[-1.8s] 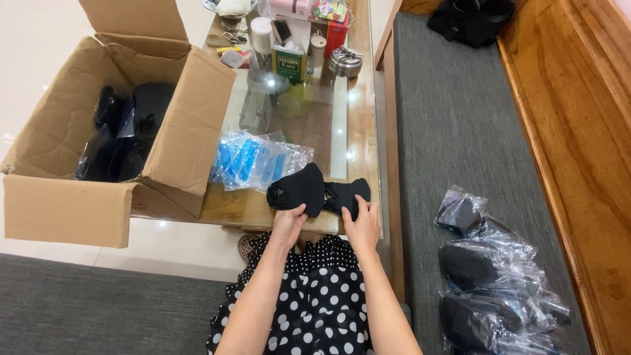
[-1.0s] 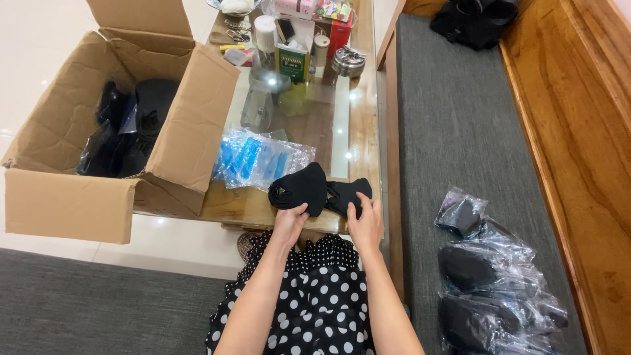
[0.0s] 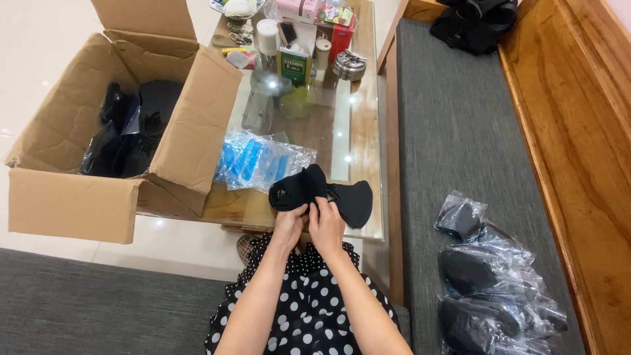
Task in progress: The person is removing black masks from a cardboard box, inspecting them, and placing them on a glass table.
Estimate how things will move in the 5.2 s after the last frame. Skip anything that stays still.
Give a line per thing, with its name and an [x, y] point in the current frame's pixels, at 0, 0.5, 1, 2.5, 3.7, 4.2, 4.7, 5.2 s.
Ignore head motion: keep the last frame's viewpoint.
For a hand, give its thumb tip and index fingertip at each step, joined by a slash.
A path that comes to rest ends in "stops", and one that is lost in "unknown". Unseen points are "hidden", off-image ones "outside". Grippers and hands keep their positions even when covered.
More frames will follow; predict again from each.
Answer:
black mask: [311, 184] [329, 190] [350, 200] [355, 201] [355, 201] hidden hidden hidden
black mask: hidden hidden hidden hidden [310, 185] [351, 196] stops
right hand: [315, 205]/[315, 199] [346, 198]/[344, 196] [365, 211]/[373, 204] [328, 202]/[331, 190] [322, 201]/[319, 196] [366, 206]/[366, 203] [364, 209]/[376, 200] [348, 210]/[355, 201]

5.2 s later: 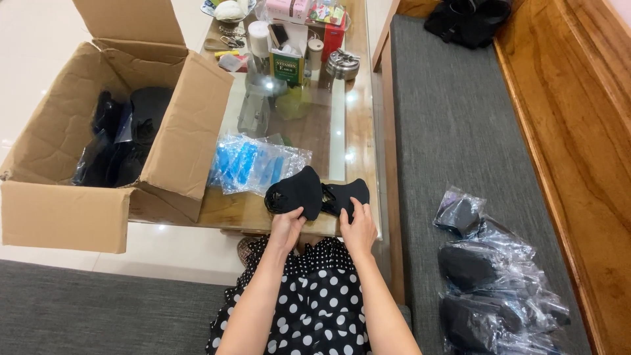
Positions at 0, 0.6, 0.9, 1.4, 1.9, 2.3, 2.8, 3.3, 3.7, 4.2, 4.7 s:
black mask: hidden hidden hidden hidden [304, 186] [307, 190] [345, 198] [344, 195] [352, 193] stops
right hand: [345, 210]/[351, 200] [346, 209]/[352, 200] [332, 203]/[331, 195] [316, 205]/[319, 187] [315, 204]/[315, 198] [328, 200]/[322, 198] [360, 207]/[369, 201] [343, 209]/[353, 195] [344, 209]/[353, 197] [345, 209]/[354, 197] [352, 214]/[358, 200]

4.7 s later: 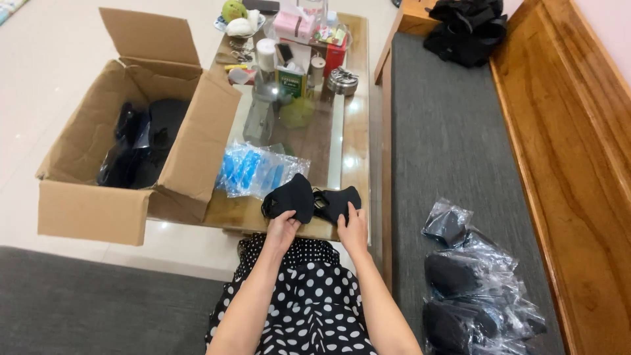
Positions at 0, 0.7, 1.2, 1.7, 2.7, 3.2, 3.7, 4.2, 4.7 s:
stack of black masks: [290, 199] [303, 204] [296, 203] [290, 203] [296, 202] [296, 203] [296, 199] [302, 200] [293, 203]
black mask: hidden hidden [310, 190] [325, 187] [342, 195] stops
left hand: [297, 212]/[290, 199] [314, 217]/[296, 201] [312, 215]/[295, 200] [300, 212]/[285, 203] [306, 213]/[285, 200] [304, 214]/[285, 203] [304, 209]/[291, 200] [313, 207]/[299, 199] [310, 209]/[298, 202]
right hand: [342, 217]/[348, 205] [326, 205]/[331, 188] [317, 210]/[316, 202] [340, 201]/[341, 197] [342, 213]/[350, 204] [341, 213]/[349, 205] [341, 213]/[349, 204] [328, 197]/[331, 187] [313, 208]/[314, 205]

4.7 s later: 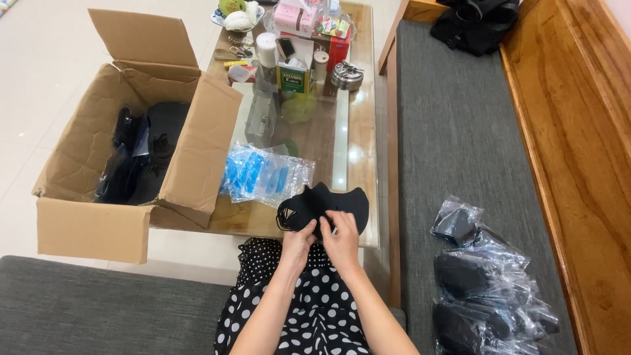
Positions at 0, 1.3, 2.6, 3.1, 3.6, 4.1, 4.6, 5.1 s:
black mask: [314, 202] [349, 206] [356, 205] [356, 205] [356, 205] hidden hidden hidden
black mask: hidden hidden hidden hidden [313, 205] [350, 203] stops
left hand: [318, 218]/[305, 209] [307, 218]/[289, 220] [316, 213]/[301, 212] [321, 220]/[305, 215] [317, 216]/[306, 214] [303, 211]/[282, 217] [306, 213]/[285, 216] [309, 212]/[294, 212]
right hand: [321, 218]/[323, 215] [362, 221]/[373, 207] [346, 213]/[348, 198] [326, 204]/[330, 190] [327, 221]/[326, 216] [361, 217]/[359, 216] [361, 221]/[371, 211] [353, 222]/[359, 212]

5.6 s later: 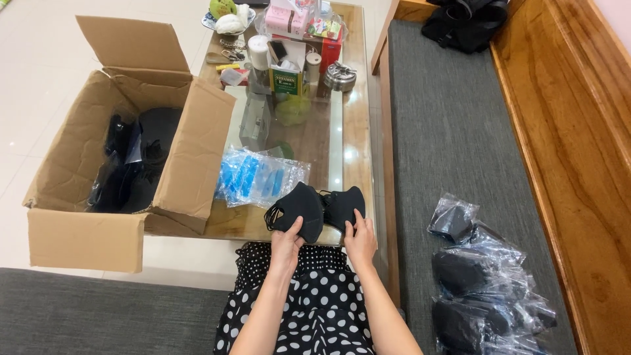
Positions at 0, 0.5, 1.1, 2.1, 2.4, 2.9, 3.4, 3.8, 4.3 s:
black mask: hidden hidden [313, 212] [342, 202] [343, 207] stops
left hand: [304, 213]/[290, 219] [311, 211]/[289, 218] [318, 220]/[299, 214] [303, 216]/[283, 223] [304, 217]/[282, 224] [308, 217]/[283, 223] stops
right hand: [348, 222]/[355, 212] [350, 216]/[353, 206] [319, 207]/[322, 199] [351, 215]/[349, 213] [358, 218]/[362, 214] [357, 220]/[367, 208] [345, 222]/[350, 209] [345, 222]/[351, 210] [344, 216]/[346, 207]

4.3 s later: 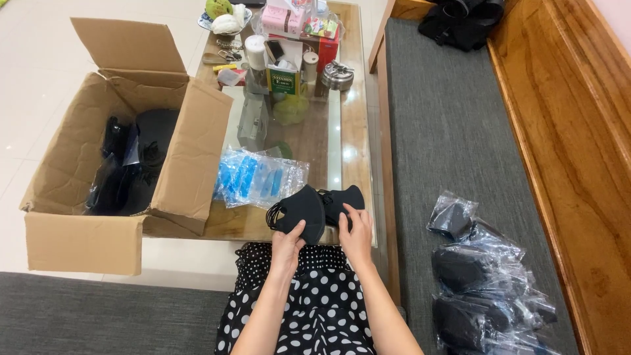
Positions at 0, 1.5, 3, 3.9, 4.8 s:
black mask: hidden [313, 208] [343, 206] [356, 200] [356, 200]
black mask: hidden hidden hidden [314, 213] [333, 201]
right hand: [343, 215]/[344, 206] [331, 215]/[329, 210] [346, 217]/[355, 207] [322, 207]/[325, 198] [348, 211]/[346, 210]

